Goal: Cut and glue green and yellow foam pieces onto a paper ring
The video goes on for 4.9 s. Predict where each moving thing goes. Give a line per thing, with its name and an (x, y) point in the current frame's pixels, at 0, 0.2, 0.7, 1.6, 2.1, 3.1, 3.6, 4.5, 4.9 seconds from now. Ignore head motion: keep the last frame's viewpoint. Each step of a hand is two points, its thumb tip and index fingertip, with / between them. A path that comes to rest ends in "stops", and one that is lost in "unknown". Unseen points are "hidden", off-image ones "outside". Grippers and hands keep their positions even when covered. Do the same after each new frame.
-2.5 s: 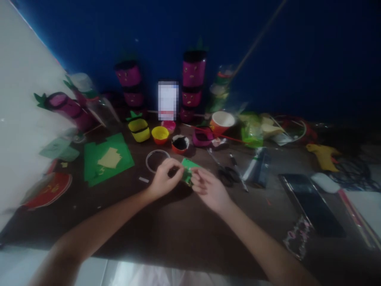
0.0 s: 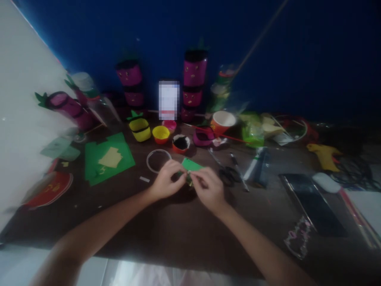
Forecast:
left hand: (186, 174)/(186, 177) (186, 174)/(187, 177) (187, 176)/(188, 178) (187, 176)/(187, 178) (187, 176)/(188, 178) (187, 177)/(187, 178) (189, 183)/(187, 183) (188, 180)/(187, 177) (187, 178)/(188, 178)
right hand: (193, 175)/(190, 175) (192, 177)/(187, 174) (193, 176)/(187, 174) (192, 177)/(186, 175) (192, 176)/(186, 175) (211, 164)/(207, 163) (192, 176)/(193, 179) (192, 175)/(191, 175) (191, 175)/(190, 176)

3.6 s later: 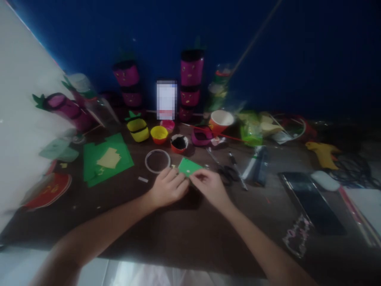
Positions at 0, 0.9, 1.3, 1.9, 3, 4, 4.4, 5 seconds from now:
yellow pineapple cup with black rim and green leaves: (138, 130) (138, 130) (138, 130) (138, 130) (137, 129) (138, 129) (136, 128) (163, 144)
tiny yellow foam cutout: (190, 177) (189, 175) (188, 175) (187, 175) (187, 173) (188, 174) (188, 175) (182, 158)
left hand: (187, 182)/(185, 183) (186, 180)/(185, 176) (185, 178)/(186, 178) (184, 176)/(185, 178) (139, 140)/(115, 122) (141, 137)/(121, 120) (140, 136)/(120, 120) (166, 153)/(144, 134)
right hand: (190, 176)/(191, 179) (190, 175)/(189, 175) (189, 175)/(188, 175) (189, 176)/(189, 177) (187, 174)/(188, 174) (188, 176)/(189, 176) (188, 176)/(189, 176) (185, 161)/(183, 162)

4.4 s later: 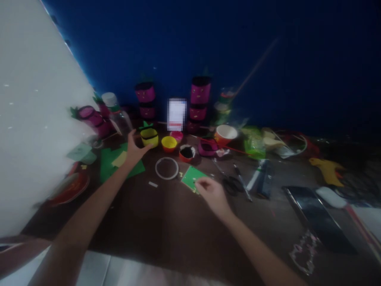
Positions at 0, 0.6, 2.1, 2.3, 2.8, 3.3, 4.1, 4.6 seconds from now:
yellow pineapple cup with black rim and green leaves: (149, 137) (176, 152) (180, 158) (180, 159) (180, 158) (179, 158) (177, 159) (175, 159)
tiny yellow foam cutout: (195, 183) (193, 166) (185, 167) (184, 168) (183, 167) hidden hidden hidden
left hand: (152, 145)/(136, 129) (178, 160)/(159, 143) (180, 165)/(162, 148) (180, 166)/(162, 148) (180, 165)/(162, 148) (178, 163)/(161, 149) (173, 154)/(163, 148) (174, 161)/(160, 148)
right hand: (195, 184)/(196, 184) (195, 168)/(193, 169) (187, 167)/(186, 168) (185, 168)/(185, 169) (185, 167)/(184, 168) (184, 166)/(190, 165) (187, 164)/(188, 161) (185, 164)/(185, 160)

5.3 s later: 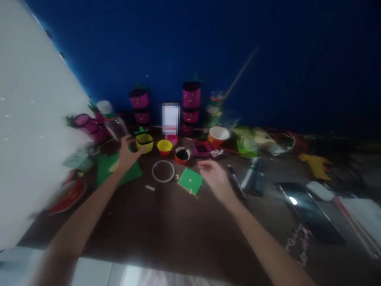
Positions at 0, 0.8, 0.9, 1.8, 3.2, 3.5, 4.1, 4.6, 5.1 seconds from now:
left hand: (145, 149)/(131, 135) (157, 169)/(154, 163) (169, 173)/(169, 167) (185, 182)/(186, 183) stops
right hand: (200, 170)/(200, 165) (192, 179)/(192, 182) (192, 178)/(192, 181) (190, 181)/(189, 182) (190, 183)/(186, 183) (190, 182)/(186, 183) (191, 180)/(188, 182) (197, 175)/(196, 178) (189, 182)/(187, 180)

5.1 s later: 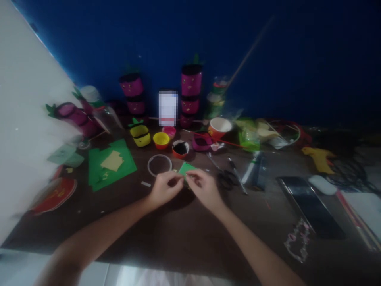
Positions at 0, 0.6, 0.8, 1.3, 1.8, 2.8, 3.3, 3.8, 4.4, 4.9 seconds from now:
yellow pineapple cup with black rim and green leaves: (141, 135) (141, 135) (141, 135) (141, 135) (141, 135) (141, 135) (141, 135) (140, 135) (140, 135) (150, 146)
tiny yellow foam cutout: (185, 176) (183, 177) (183, 179) (183, 180) (185, 183) (187, 182) (191, 178) (190, 181) (188, 181) (171, 158)
left hand: (182, 180)/(184, 180) (182, 176)/(184, 182) (183, 177)/(182, 185) (183, 180)/(180, 187) (183, 184)/(183, 188) (183, 184)/(183, 184) (154, 159)/(145, 150) (147, 144)/(123, 124) (147, 143)/(124, 124) (155, 154)/(128, 132)
right hand: (187, 177)/(185, 175) (190, 181)/(184, 180) (191, 184)/(182, 182) (191, 184)/(184, 181) (190, 184)/(189, 186) (190, 182)/(189, 184) (193, 178)/(193, 181) (191, 180)/(191, 184) (189, 181)/(189, 183) (171, 159)/(172, 160)

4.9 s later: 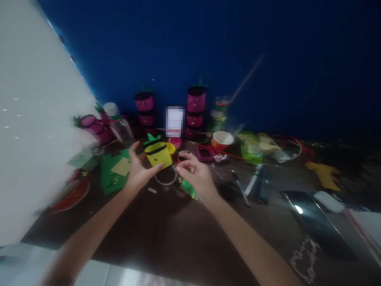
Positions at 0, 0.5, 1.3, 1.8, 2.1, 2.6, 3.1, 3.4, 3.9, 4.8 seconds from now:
yellow pineapple cup with black rim and green leaves: (158, 155) (164, 159) (165, 160) (164, 161) (164, 163) (165, 164) (164, 164) (142, 145) (144, 145) (148, 146)
left hand: (162, 163)/(140, 142) (169, 171)/(148, 147) (169, 172)/(149, 147) (168, 172)/(149, 149) (168, 172)/(151, 152) (168, 172)/(152, 154) (167, 171)/(150, 153) (149, 151)/(130, 138) unknown
right hand: (177, 167)/(178, 168) (173, 166)/(173, 167) (175, 165)/(175, 167) (178, 164)/(179, 164) (180, 176)/(170, 166) (180, 180)/(169, 166) (177, 181)/(170, 163) (189, 190)/(182, 171) (197, 196)/(190, 188) (215, 186)/(213, 188)

